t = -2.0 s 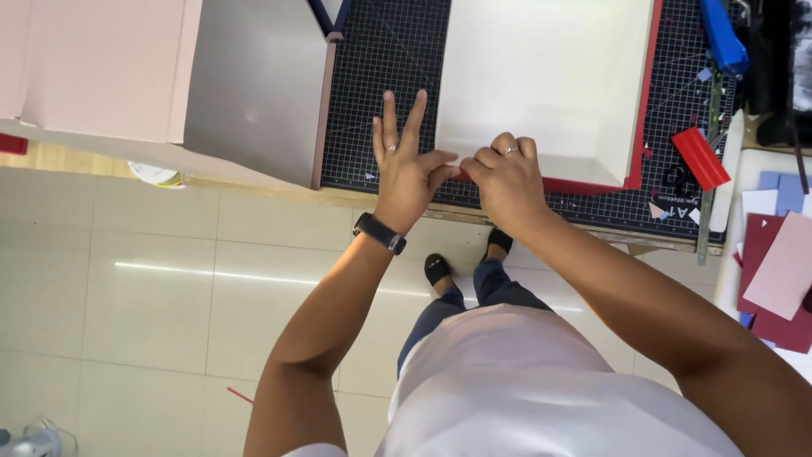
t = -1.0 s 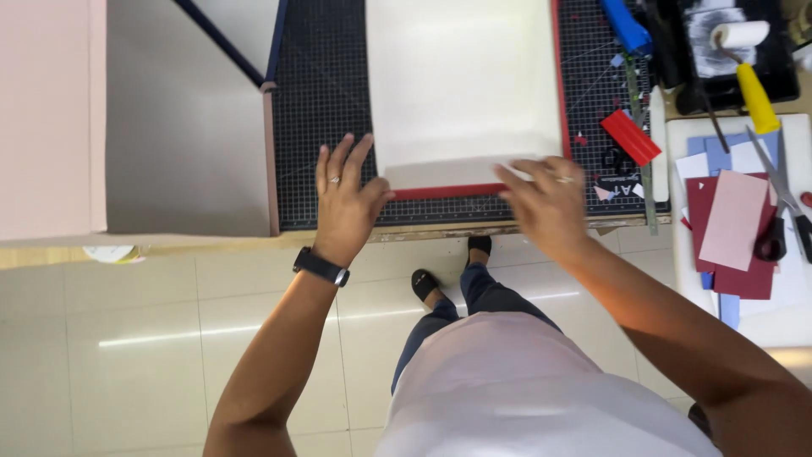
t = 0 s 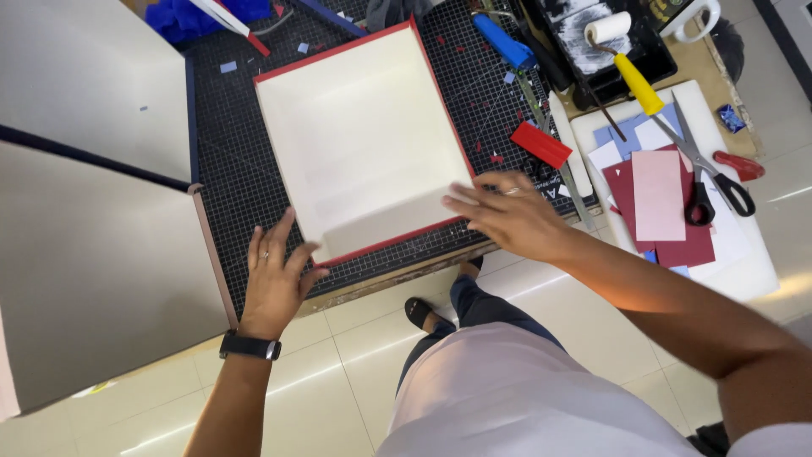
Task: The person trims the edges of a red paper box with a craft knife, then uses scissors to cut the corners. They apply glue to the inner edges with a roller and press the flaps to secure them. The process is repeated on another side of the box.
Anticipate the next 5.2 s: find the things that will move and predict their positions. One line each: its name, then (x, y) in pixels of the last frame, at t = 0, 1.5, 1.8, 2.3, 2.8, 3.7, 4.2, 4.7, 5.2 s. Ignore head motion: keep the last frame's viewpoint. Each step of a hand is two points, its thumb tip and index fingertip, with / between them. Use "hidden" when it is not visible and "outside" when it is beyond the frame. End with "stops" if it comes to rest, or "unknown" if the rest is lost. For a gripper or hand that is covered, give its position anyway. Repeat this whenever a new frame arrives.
red paper box with white interior: (364, 142) (337, 182) (335, 183) (333, 179) (334, 185) (273, 209) (309, 170) (328, 157) (319, 162)
white bone folder: (568, 143) (470, 187) (490, 224) (502, 233) (456, 90) (442, 217) (429, 205) (412, 240) (416, 189)
left hand: (331, 269)/(319, 248) (245, 214)/(226, 198) (243, 214)/(226, 196) (242, 213)/(224, 194) (233, 212)/(221, 191) (340, 297)/(260, 195) (350, 288)/(283, 265) (348, 284)/(303, 267) (344, 282)/(301, 264)
right hand: (479, 208)/(458, 196) (451, 192)/(449, 173) (465, 227)/(448, 218) (484, 245)/(464, 234) (430, 91)/(422, 67) (423, 221)/(408, 200) (412, 214)/(399, 196) (397, 240)/(385, 223) (402, 203)/(389, 184)

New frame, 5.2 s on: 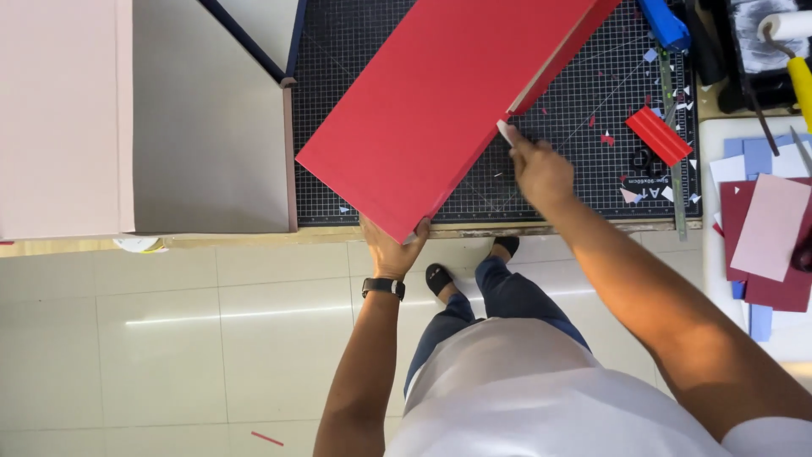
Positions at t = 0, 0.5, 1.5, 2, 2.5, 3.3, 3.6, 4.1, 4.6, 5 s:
red paper box with white interior: (444, 95) (462, 90) (450, 88) (451, 98) (442, 103) (434, 113) stops
white bone folder: (527, 155) (526, 174) (478, 221) (500, 183) (463, 239) (471, 221) (466, 233) (456, 243) (453, 243) (477, 211)
left hand: (426, 226)/(390, 195) (426, 227)/(389, 194) (428, 203)/(361, 174) (430, 206)/(363, 176) (439, 189)/(328, 150) (436, 192)/(335, 152) (436, 193)/(336, 152) (438, 193)/(339, 151) (438, 194)/(344, 151) (436, 195)/(350, 144)
right hand: (510, 165)/(502, 141) (515, 168)/(508, 145) (472, 223)/(465, 201) (484, 194)/(478, 171) (454, 237)/(443, 216) (458, 227)/(448, 210) (457, 228)/(441, 209) (445, 237)/(430, 222) (440, 237)/(435, 230) (472, 209)/(471, 200)

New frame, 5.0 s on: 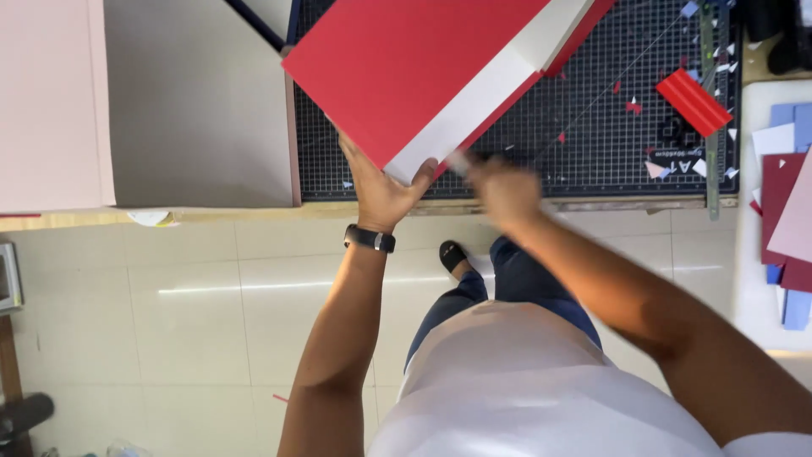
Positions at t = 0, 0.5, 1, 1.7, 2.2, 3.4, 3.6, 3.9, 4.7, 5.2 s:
red paper box with white interior: (434, 70) (431, 65) (433, 67) (438, 64) (437, 57) (442, 43) (441, 49) (437, 53) (436, 60) (438, 69)
white bone folder: (482, 182) (527, 130) (461, 213) (468, 204) (541, 110) (539, 111) (553, 91) (550, 88) (512, 149) (573, 146)
left hand: (435, 164)/(340, 109) (438, 159)/(332, 116) (441, 160)/(335, 121) (438, 160)/(335, 121) (441, 164)/(338, 124) (446, 161)/(340, 116) (445, 164)/(341, 116) (447, 162)/(339, 118) (448, 161)/(337, 125) (439, 111)/(342, 119)
right hand: (477, 180)/(476, 170) (500, 148)/(501, 122) (451, 208)/(443, 192) (460, 199)/(452, 178) (525, 128)/(528, 119) (526, 107)/(525, 88) (542, 92)/(544, 75) (539, 91)/(533, 86) (494, 166)/(488, 155) (557, 144)/(552, 116)

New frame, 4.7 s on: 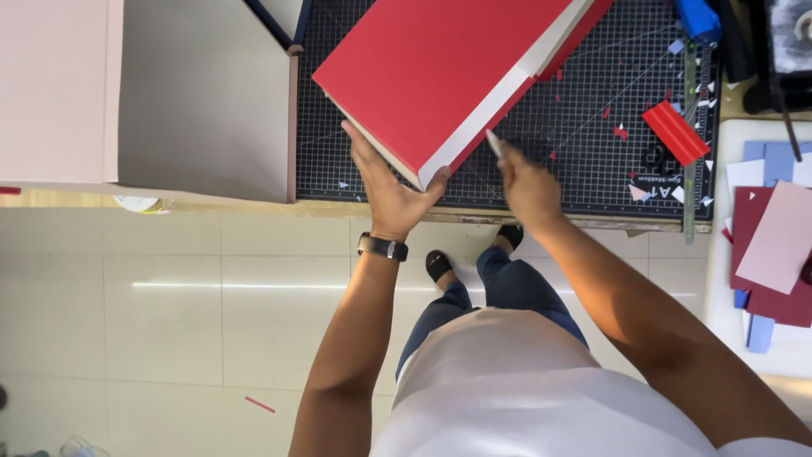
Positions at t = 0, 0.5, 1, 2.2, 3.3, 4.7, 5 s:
red paper box with white interior: (447, 74) (447, 83) (459, 88) (447, 91) (439, 96) (475, 92) (473, 93)
white bone folder: (510, 165) (569, 166) (589, 160) (614, 179) (601, 210) (673, 181) (610, 131)
left hand: (449, 171)/(346, 126) (447, 122)/(350, 122) (485, 203)/(480, 158) (532, 194)/(518, 185) (551, 183)/(548, 180) (461, 218)/(472, 164) (608, 44)/(543, 35)
right hand: (492, 180)/(487, 169) (553, 163)/(550, 136) (570, 164)/(559, 143) (598, 176)/(588, 151) (597, 208)/(605, 180) (656, 159)/(655, 151) (606, 105)/(597, 106)

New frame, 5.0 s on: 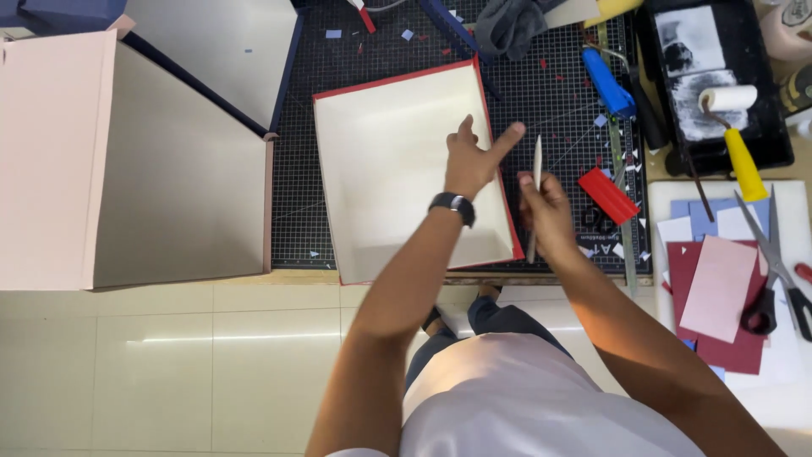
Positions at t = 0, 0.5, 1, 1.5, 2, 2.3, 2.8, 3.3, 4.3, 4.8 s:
red paper box with white interior: (412, 171) (413, 168) (416, 174) (416, 170) (416, 171) (417, 171) (418, 169) (423, 158) (421, 152) (366, 71)
white bone folder: (535, 198) (515, 109) (537, 109) (537, 108) (553, 149) (569, 215) (564, 237) (592, 210) (644, 209) (679, 220)
left hand: (514, 134)/(471, 119) (505, 139)/(485, 121) (500, 120)/(485, 115) (507, 124)/(485, 117) (519, 188)/(497, 160) (521, 186)/(497, 159) (522, 185)/(497, 159) (537, 172)/(484, 145) (554, 165)/(500, 139) (432, 63)/(412, 48)
right hand: (528, 177)/(523, 176) (489, 99)/(497, 96) (522, 104)/(509, 80) (519, 110)/(506, 100) (535, 159)/(526, 153) (558, 216)/(544, 206) (555, 238)/(544, 235) (585, 214)/(576, 187) (635, 211)/(651, 183) (600, 211)/(621, 219)

